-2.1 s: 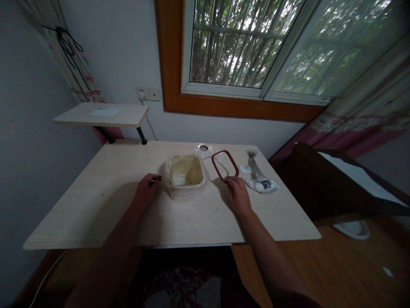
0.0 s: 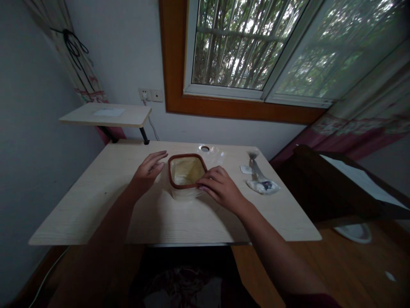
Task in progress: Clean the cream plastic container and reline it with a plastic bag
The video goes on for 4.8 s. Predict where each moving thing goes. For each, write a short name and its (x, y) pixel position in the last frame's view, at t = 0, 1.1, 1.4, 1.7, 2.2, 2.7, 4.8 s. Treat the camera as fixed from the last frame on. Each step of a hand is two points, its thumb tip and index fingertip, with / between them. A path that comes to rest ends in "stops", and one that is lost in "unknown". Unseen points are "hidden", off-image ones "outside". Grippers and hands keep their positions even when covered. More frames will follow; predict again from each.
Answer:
left hand: (163, 164)/(168, 155) (172, 162)/(168, 162) (172, 159)/(171, 157) (174, 160)/(173, 157) (174, 160)/(171, 159) (174, 160)/(173, 159) (168, 159)/(174, 158)
right hand: (200, 189)/(194, 183) (198, 170)/(193, 159) (195, 169)/(194, 157) (194, 169)/(193, 156) (201, 170)/(193, 157) (202, 169)/(194, 157) (214, 161)/(205, 155)

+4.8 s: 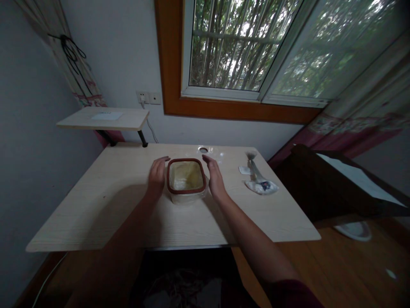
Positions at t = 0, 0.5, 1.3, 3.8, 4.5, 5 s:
brown square rim ring: (186, 175) (185, 176) (187, 170) (189, 179) (198, 183) (186, 175)
left hand: (166, 162)/(172, 161) (176, 181)/(174, 188) (181, 193)/(182, 184) (178, 193)/(169, 165) (180, 199)/(176, 168) (176, 196)/(171, 169)
right hand: (212, 163)/(203, 157) (193, 191)/(193, 192) (193, 194)/(193, 179) (215, 171)/(209, 162) unknown

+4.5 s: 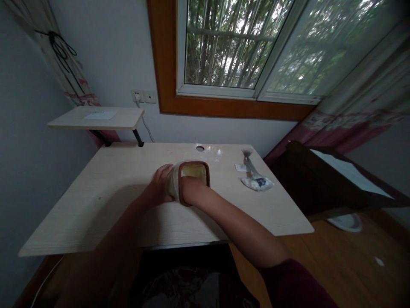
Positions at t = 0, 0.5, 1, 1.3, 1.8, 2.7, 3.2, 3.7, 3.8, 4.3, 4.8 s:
cream plastic container with clear bag liner: (190, 179) (180, 174) (178, 171) (195, 168) (237, 156) (243, 158) stops
brown square rim ring: (194, 181) (182, 174) (179, 166) (196, 159) (242, 146) (248, 150) stops
left hand: (177, 197)/(172, 167) (173, 195)/(167, 168) (176, 193)/(163, 164) (176, 191)/(165, 165) (175, 190)/(173, 170) (174, 188)/(174, 172) (173, 188)/(173, 172) (171, 182)/(164, 165) (169, 179)/(161, 161) (168, 178)/(164, 154) (169, 178)/(166, 156)

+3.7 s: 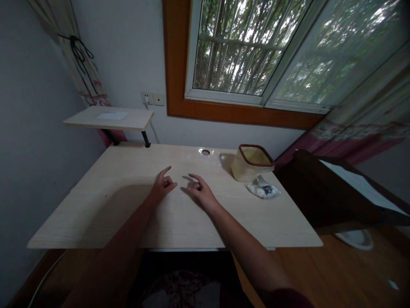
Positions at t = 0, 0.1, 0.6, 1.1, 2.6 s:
left hand: (177, 184)/(171, 167) (176, 181)/(168, 163) (176, 180)/(173, 156) (177, 180)/(174, 158) (177, 181)/(181, 184)
right hand: (188, 188)/(189, 175) (187, 182)/(191, 167) (199, 174)/(210, 155) (198, 178)/(208, 160) (246, 166)/(247, 162)

